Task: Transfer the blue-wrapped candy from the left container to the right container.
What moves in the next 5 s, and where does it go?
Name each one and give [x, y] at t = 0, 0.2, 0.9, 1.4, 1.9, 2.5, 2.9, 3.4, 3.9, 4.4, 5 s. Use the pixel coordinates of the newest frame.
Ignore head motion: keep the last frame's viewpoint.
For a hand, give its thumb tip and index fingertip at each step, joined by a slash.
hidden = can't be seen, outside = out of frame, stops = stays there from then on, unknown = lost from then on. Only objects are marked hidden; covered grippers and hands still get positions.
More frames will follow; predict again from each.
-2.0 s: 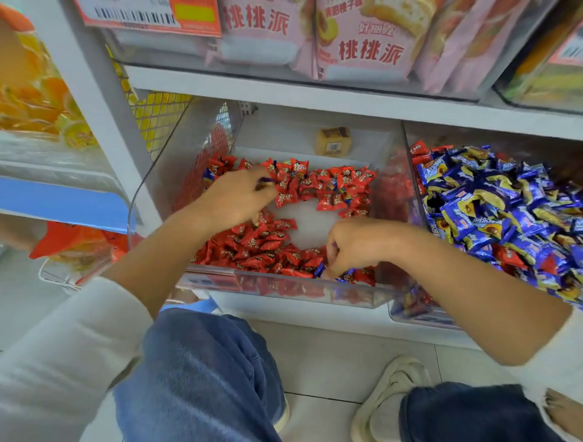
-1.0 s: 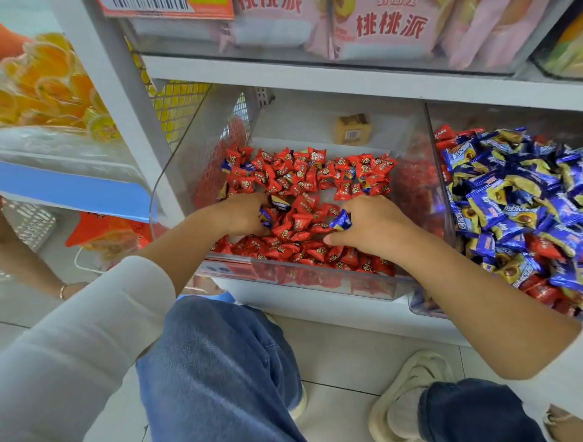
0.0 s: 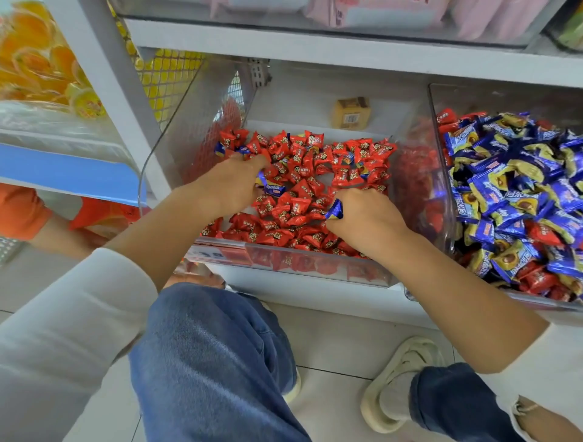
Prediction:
bunch of blue-wrapped candies: [334, 210] [342, 200] [572, 198] [573, 177] hidden hidden hidden hidden hidden hidden hidden
bunch of blue-wrapped candies: [262, 180] [276, 190] [274, 193] [420, 160] hidden hidden hidden hidden hidden hidden hidden
left hand: [258, 188]/[266, 166] [269, 196]/[282, 179] [268, 195]/[278, 179] [441, 171]/[444, 155] outside [546, 178]/[544, 125] [528, 191]/[527, 147] [294, 194]/[293, 186] [253, 163]/[250, 149] [243, 159]/[254, 146] [249, 180]/[256, 158]
right hand: [330, 216]/[340, 216] [331, 204]/[336, 204] [525, 189]/[527, 195] [558, 176]/[559, 163] outside [579, 184]/[575, 145] [580, 171]/[559, 163] [377, 193]/[361, 186] [323, 179]/[318, 163] [308, 143]/[307, 137] [321, 166]/[314, 159]

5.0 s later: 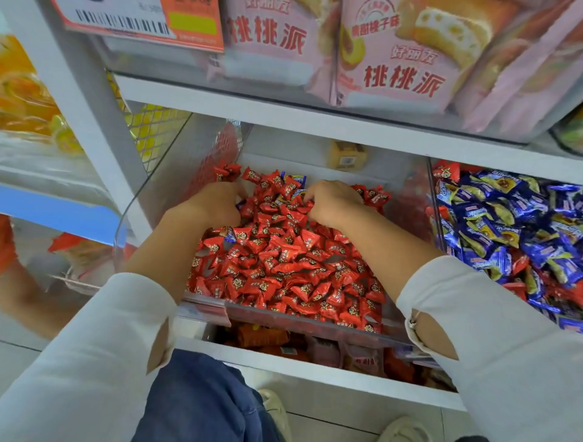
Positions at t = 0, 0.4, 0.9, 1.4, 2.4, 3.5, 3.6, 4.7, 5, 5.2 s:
bunch of blue-wrapped candies: hidden [242, 203] [248, 202] [245, 213] hidden [246, 234] [244, 231] [290, 181] [438, 225] [550, 236]
handful of blue and red candies: hidden hidden hidden [303, 190] hidden [332, 181] [332, 180] [353, 241] [562, 297] outside
left hand: [239, 219]/[248, 196] [247, 219]/[252, 194] [241, 209]/[244, 200] [240, 222]/[258, 200] [214, 203]/[238, 192] [243, 244]/[242, 227] [242, 244]/[243, 219] [315, 191]/[297, 194] [468, 247]/[449, 217] outside/[568, 212]
right hand: [314, 209]/[308, 201] [318, 186]/[307, 192] [322, 196]/[313, 192] [308, 202]/[298, 189] [290, 214]/[289, 197] [336, 184]/[323, 178] [334, 181]/[323, 173] [344, 204]/[341, 224] [570, 245]/[552, 266] outside

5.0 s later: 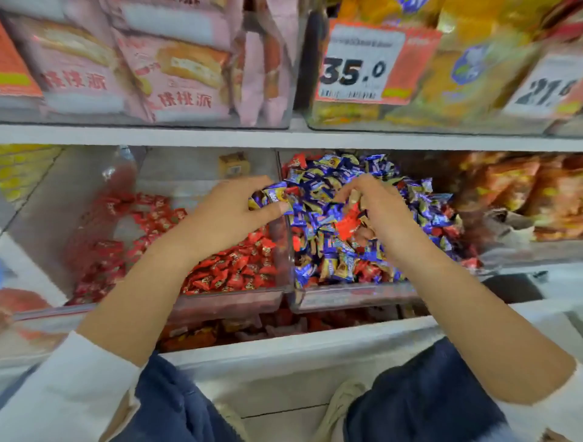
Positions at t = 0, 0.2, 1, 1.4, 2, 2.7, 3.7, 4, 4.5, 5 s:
bunch of blue-wrapped candies: [271, 195] [337, 185] hidden hidden hidden hidden hidden hidden hidden hidden
handful of blue and red candies: [351, 221] [386, 207] hidden hidden hidden hidden hidden hidden hidden hidden
blue-wrapped candy: hidden hidden hidden hidden [219, 197] [218, 200] [225, 192] [237, 188] hidden hidden
bunch of blue-wrapped candies: hidden hidden hidden hidden [175, 211] [175, 213] hidden hidden [86, 221] [118, 258]
left hand: [289, 204]/[282, 189] [356, 195]/[348, 168] [260, 183]/[263, 180] [157, 227]/[166, 219] [156, 220]/[158, 212] [158, 216]/[171, 207] [202, 206]/[202, 209] [211, 222]/[209, 215] [104, 220]/[93, 221] [130, 268]/[134, 271]
right hand: [347, 187]/[338, 203] [390, 176]/[380, 186] [300, 179]/[300, 194] [239, 229]/[234, 221] [193, 242]/[184, 238] [231, 209]/[219, 194] [231, 195]/[233, 196] [227, 190]/[247, 190] [180, 247]/[131, 247] [220, 228]/[199, 230]

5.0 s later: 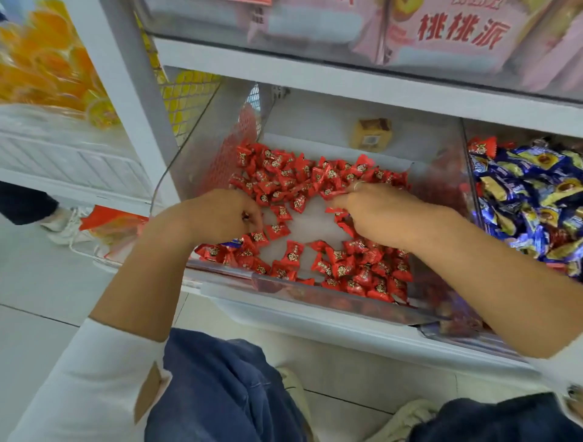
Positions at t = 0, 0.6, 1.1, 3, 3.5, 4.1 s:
bunch of blue-wrapped candies: [246, 217] [449, 182] hidden hidden hidden hidden
left hand: [255, 231]/[259, 236] [500, 177]/[485, 186] [438, 212]/[449, 212] [364, 234]/[372, 227] [399, 259]/[406, 227] [311, 210]/[278, 179]
right hand: [355, 210]/[327, 205] outside [558, 272]/[532, 241] [448, 285]/[440, 253] [450, 286]/[435, 253] [453, 284]/[440, 253]

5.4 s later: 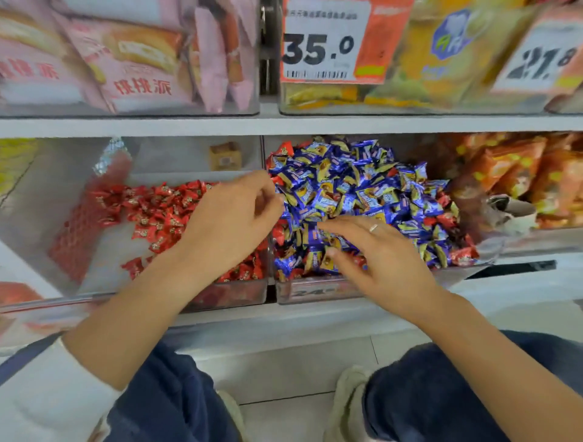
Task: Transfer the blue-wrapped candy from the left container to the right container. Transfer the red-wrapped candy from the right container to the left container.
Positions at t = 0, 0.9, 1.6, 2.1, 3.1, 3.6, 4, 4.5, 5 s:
bunch of red-wrapped candies: hidden [338, 230] [333, 235] [337, 234] [337, 224] [337, 219] [318, 197] [326, 212] [334, 227]
bunch of red-wrapped candies: hidden [379, 220] [399, 214] [406, 209] [421, 200] [379, 256] [361, 231] [396, 212] [403, 207]
left hand: [282, 196]/[274, 201] [338, 228]/[337, 211] [327, 259]/[333, 210] [334, 241]/[342, 222] [357, 228]/[357, 227] [333, 213]/[349, 200] [338, 196]/[331, 200] [311, 250]/[321, 246] [346, 208]/[345, 212]
right hand: [331, 246]/[319, 224] [379, 224]/[370, 210] [392, 214]/[398, 214] [381, 214]/[374, 204] [397, 193]/[405, 206] [355, 256]/[341, 238] [354, 227]/[356, 233] [389, 200]/[401, 219] [375, 216]/[394, 214]

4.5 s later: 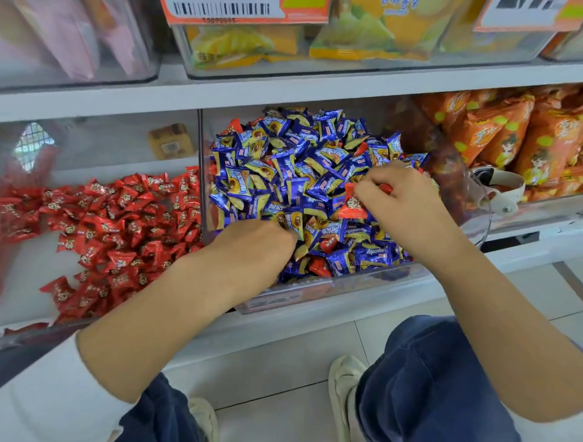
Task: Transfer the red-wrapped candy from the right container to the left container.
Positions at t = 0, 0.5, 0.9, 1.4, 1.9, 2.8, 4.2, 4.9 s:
bunch of red-wrapped candies: [279, 206] [292, 223] [326, 241] [320, 265] [166, 198] hidden hidden hidden
bunch of red-wrapped candies: [364, 199] [371, 193] [350, 228] [341, 239] [309, 192] hidden hidden hidden
left hand: [269, 250]/[282, 244] [303, 200]/[304, 203] [330, 240]/[317, 245] [324, 255]/[335, 251] [173, 196]/[187, 187] [178, 179]/[179, 170] [228, 203]/[221, 180] [226, 203]/[216, 186]
right hand: [355, 185]/[370, 207] [339, 206]/[360, 204] [342, 225]/[323, 221] [334, 238]/[325, 230] [286, 189]/[283, 195] [260, 204]/[245, 193] [217, 148]/[212, 116] [315, 170]/[305, 159]

